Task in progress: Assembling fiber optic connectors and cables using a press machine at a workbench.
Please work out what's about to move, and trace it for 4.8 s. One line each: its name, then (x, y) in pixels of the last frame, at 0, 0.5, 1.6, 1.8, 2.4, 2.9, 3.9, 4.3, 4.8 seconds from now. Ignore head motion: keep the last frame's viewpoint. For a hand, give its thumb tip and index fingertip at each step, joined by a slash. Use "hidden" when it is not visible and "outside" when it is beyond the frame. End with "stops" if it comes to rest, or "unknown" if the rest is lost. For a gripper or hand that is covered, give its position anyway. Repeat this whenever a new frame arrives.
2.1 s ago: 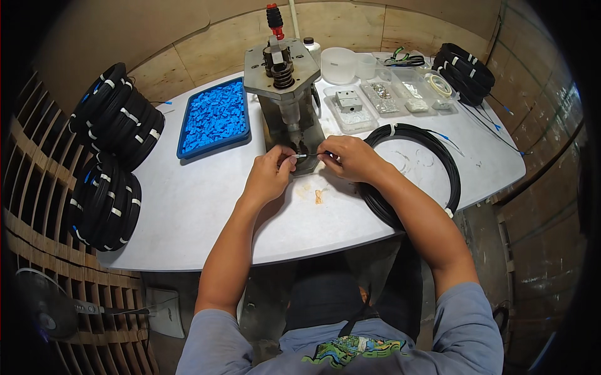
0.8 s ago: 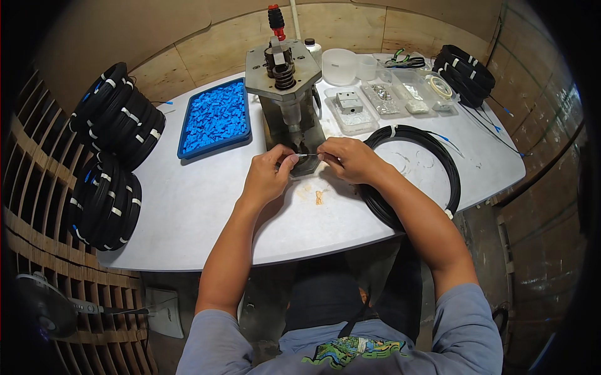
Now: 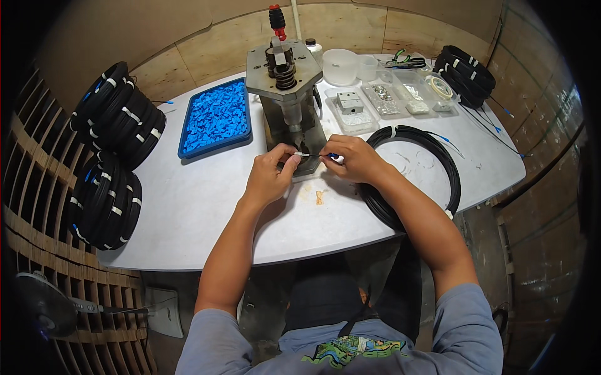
small blue connector housing: hidden hidden hidden hidden hidden hidden (212, 119) (276, 100) (350, 102)
left hand: (298, 157)/(294, 156) (297, 155)/(294, 156) (298, 157)/(294, 155) (298, 157)/(294, 156) (296, 156)/(293, 156) (231, 130)/(227, 126) (207, 118)/(204, 112) (269, 105)/(272, 92) (348, 104)/(342, 95)

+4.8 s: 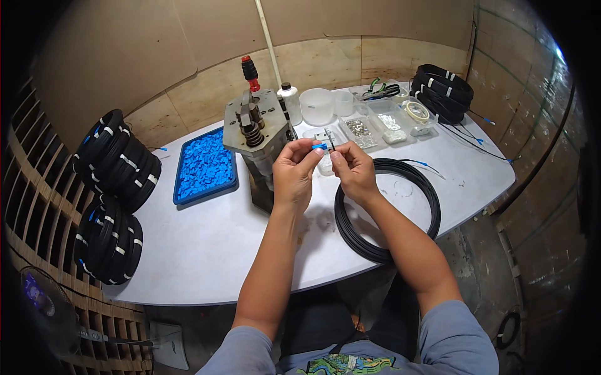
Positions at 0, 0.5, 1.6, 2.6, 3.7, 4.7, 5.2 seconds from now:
right hand: (331, 155)/(333, 159) (342, 155)/(344, 156) (327, 168)/(332, 173) stops

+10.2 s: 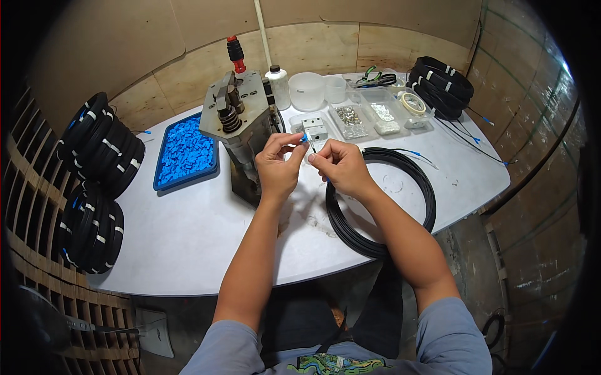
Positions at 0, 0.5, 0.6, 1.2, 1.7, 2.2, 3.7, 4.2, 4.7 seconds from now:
left hand: (304, 145)/(302, 135) (303, 145)/(302, 135) (303, 145)/(302, 134) (304, 144)/(301, 134) (291, 138)/(292, 129) (287, 138)/(290, 132) (307, 147)/(306, 131) (309, 149)/(313, 137) (300, 143)/(307, 133)

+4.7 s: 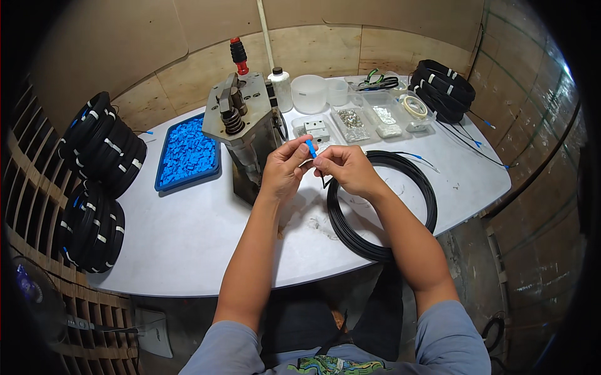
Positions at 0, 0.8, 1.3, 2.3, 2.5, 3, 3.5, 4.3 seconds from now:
left hand: (302, 146)/(309, 135) (307, 147)/(316, 147) (299, 143)/(308, 143) stops
right hand: (314, 162)/(313, 166) (314, 160)/(313, 168) (314, 162)/(316, 170) (314, 166)/(315, 173) (314, 167)/(315, 174) (316, 170)/(320, 177) stops

